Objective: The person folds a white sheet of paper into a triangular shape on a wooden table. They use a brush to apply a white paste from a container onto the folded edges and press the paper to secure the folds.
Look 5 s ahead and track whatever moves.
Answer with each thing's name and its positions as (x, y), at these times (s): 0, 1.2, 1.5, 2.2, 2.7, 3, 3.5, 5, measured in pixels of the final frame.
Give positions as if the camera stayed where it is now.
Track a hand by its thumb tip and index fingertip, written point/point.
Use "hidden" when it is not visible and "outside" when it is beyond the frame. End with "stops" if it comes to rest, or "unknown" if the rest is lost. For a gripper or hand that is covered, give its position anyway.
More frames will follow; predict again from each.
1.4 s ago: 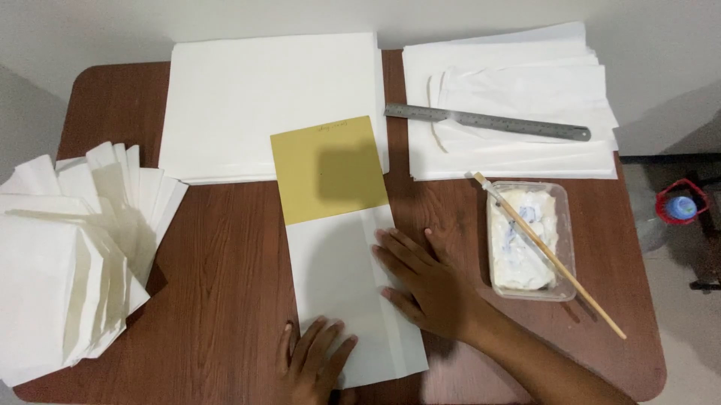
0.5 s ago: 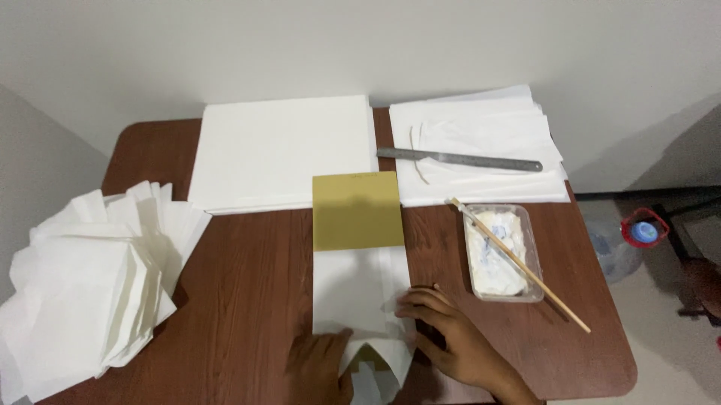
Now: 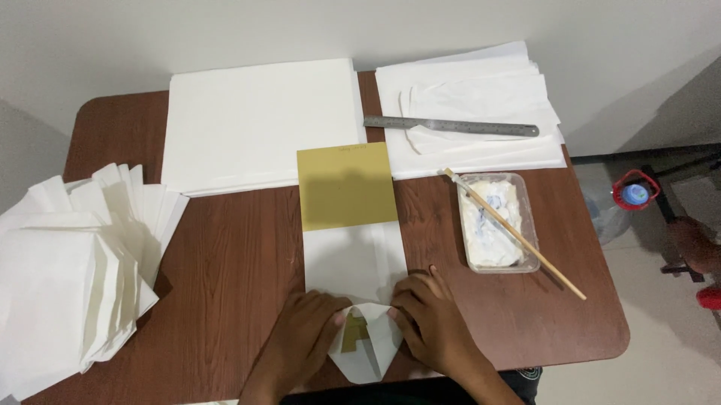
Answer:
white paper folded around a yellow card: (355, 276) (353, 244) (353, 242) (354, 250) (358, 252) (360, 255) (353, 251) (353, 258)
left hand: (340, 315)/(355, 312) (361, 271)/(354, 278) (357, 268)/(350, 270) (344, 277)/(354, 260) (340, 284)/(357, 257) (341, 286)/(355, 256) (344, 288)/(342, 278) (333, 293)/(336, 295)
right hand: (392, 308)/(393, 308) (363, 286)/(373, 292) (366, 284)/(380, 292) (374, 276)/(369, 269) (354, 356)/(347, 304) (369, 404)/(347, 348) (379, 292)/(374, 278) (384, 296)/(375, 293)

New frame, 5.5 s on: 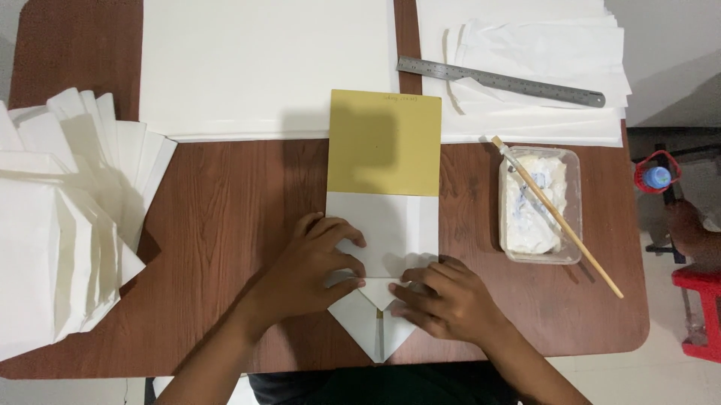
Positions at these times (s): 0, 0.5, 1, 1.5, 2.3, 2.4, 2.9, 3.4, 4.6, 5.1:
left hand: (363, 282)/(359, 283) (364, 285)/(360, 281) (391, 298)/(387, 273) (392, 265)/(389, 267) (375, 257)/(371, 257) (375, 257)/(371, 256) (374, 255)/(368, 254) (358, 270)/(342, 269) (357, 274)/(353, 277) (367, 273)/(367, 227)
right hand: (392, 309)/(392, 290) (402, 295)/(391, 282) (394, 277)/(401, 276) (397, 272)/(397, 270) (396, 266)/(412, 271) (395, 262)/(413, 271) (401, 262)/(409, 269) (411, 266)/(407, 264) (397, 272)/(406, 263) (385, 277)/(401, 263)

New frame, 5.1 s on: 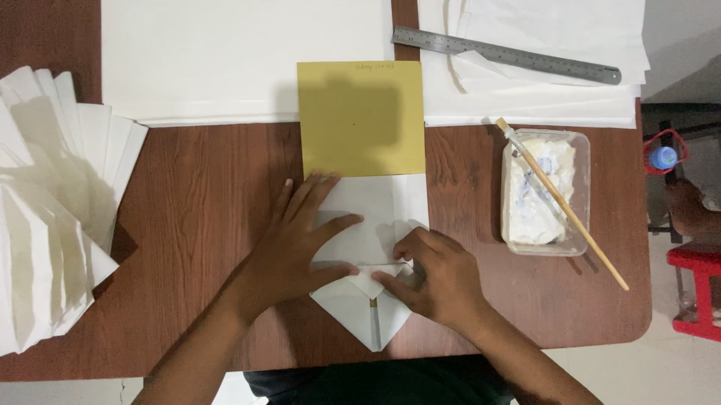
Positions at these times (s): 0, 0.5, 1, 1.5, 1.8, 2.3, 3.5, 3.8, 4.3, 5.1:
white paper folded around a yellow card: (372, 227) (372, 225) (369, 226) (371, 224) (370, 221) (372, 215) (339, 212) stops
long wooden brush: (562, 204) (562, 204) (562, 204) (562, 204) (562, 204) (562, 204) (550, 182) (583, 203) outside (698, 159)
clear plastic container of white paste: (545, 191) (545, 191) (545, 191) (545, 191) (545, 191) (545, 191) (545, 191) (545, 191) (545, 191) (490, 222)
left hand: (359, 269)/(359, 220) (359, 274)/(356, 215) (360, 276)/(357, 209) (356, 279)/(357, 219) (352, 262)/(345, 235) (361, 271)/(373, 226) (440, 308)/(455, 275) (476, 283)/(519, 254) (493, 296)/(491, 285) (486, 298)/(501, 175)
right hand: (379, 273)/(396, 259) (383, 281)/(398, 255) (391, 267)/(398, 247) (374, 305)/(387, 249) (388, 265)/(402, 245) (387, 267)/(385, 246) (561, 186)/(573, 183) (589, 185)/(583, 191) (698, 200)/(659, 155) (698, 149)/(658, 153)

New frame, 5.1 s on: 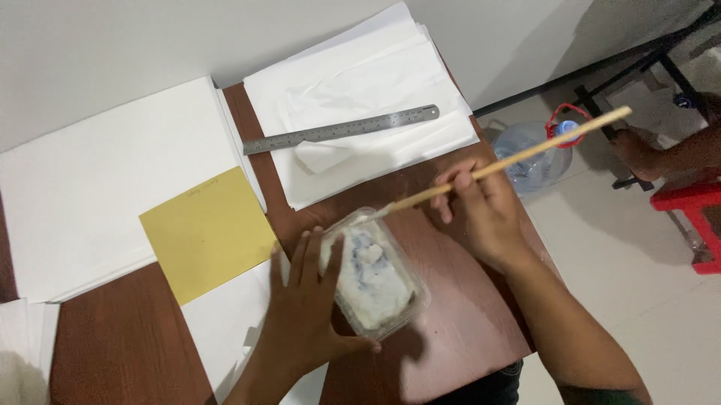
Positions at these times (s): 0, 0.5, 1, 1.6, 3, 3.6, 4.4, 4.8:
long wooden brush: (496, 168) (457, 281) (467, 240) (473, 274) (454, 218) (477, 227) (442, 277) (442, 270)
right hand: (456, 176)/(440, 185) (392, 250)/(396, 247) (400, 241)/(402, 241) (391, 266)/(402, 245) (401, 241)/(411, 250) (420, 248)/(421, 259) (378, 287)/(389, 286) (378, 283)/(384, 281)

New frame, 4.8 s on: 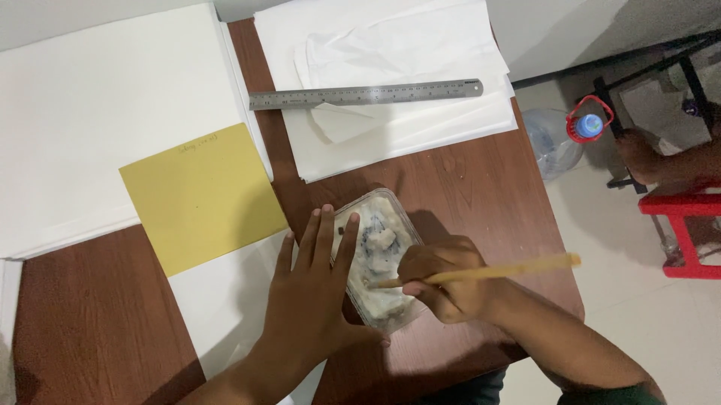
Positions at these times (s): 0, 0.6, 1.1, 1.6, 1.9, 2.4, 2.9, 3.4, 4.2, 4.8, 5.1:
white paper folded around a yellow card: (231, 290) (231, 290) (231, 290) (231, 290) (231, 290) (270, 310) (275, 311) (276, 304) stops
long wooden brush: (473, 273) (499, 218) (518, 271) (594, 240) (656, 243) (532, 189) (460, 227) (355, 322) (345, 322) (292, 393) (341, 320)
clear plastic container of white paste: (381, 259) (386, 262) (384, 261) (383, 259) (396, 230) (415, 216) stops
left hand: (388, 335)/(355, 219) (386, 343)/(355, 218) (388, 337)/(352, 218) (356, 307)/(358, 223) (391, 278)/(369, 200) (270, 324)/(264, 308) (258, 327)/(233, 325) (240, 321)/(233, 321) (242, 313)/(231, 313) stops
right hand: (405, 284)/(409, 280) (447, 253)/(445, 262) (441, 270)/(426, 262) (556, 240)/(520, 235) (605, 226)/(577, 214) (595, 207)/(567, 192) (485, 226)/(486, 216) (316, 333)/(322, 320) (289, 333)/(289, 327) (259, 401)/(297, 376) (287, 341)/(284, 338)

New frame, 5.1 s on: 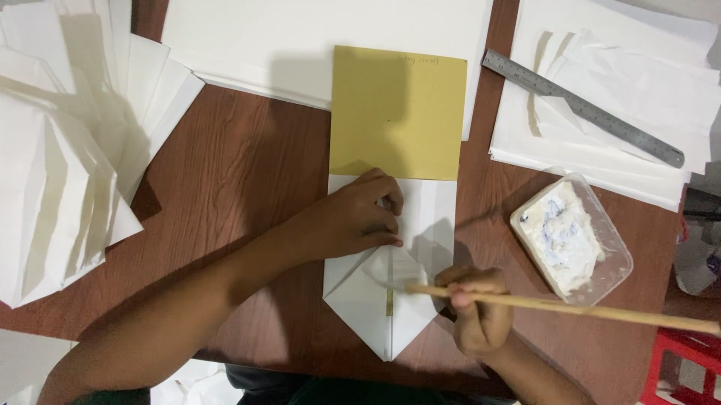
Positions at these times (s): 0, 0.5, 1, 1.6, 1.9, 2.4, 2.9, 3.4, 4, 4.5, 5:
long wooden brush: (546, 305) (462, 331) (491, 328) (483, 329) (453, 333) (414, 334) (504, 348) (548, 292) (507, 335) (483, 334) (549, 338)
right hand: (459, 295)/(453, 291) (436, 320)/(439, 318) (444, 298)/(440, 302) (431, 299)/(431, 307) (447, 342)/(458, 342) (396, 346)/(422, 342) (462, 338)/(459, 334) (470, 275)/(463, 267) (485, 326)/(484, 324) (475, 341)/(479, 328) (492, 322)/(480, 314)

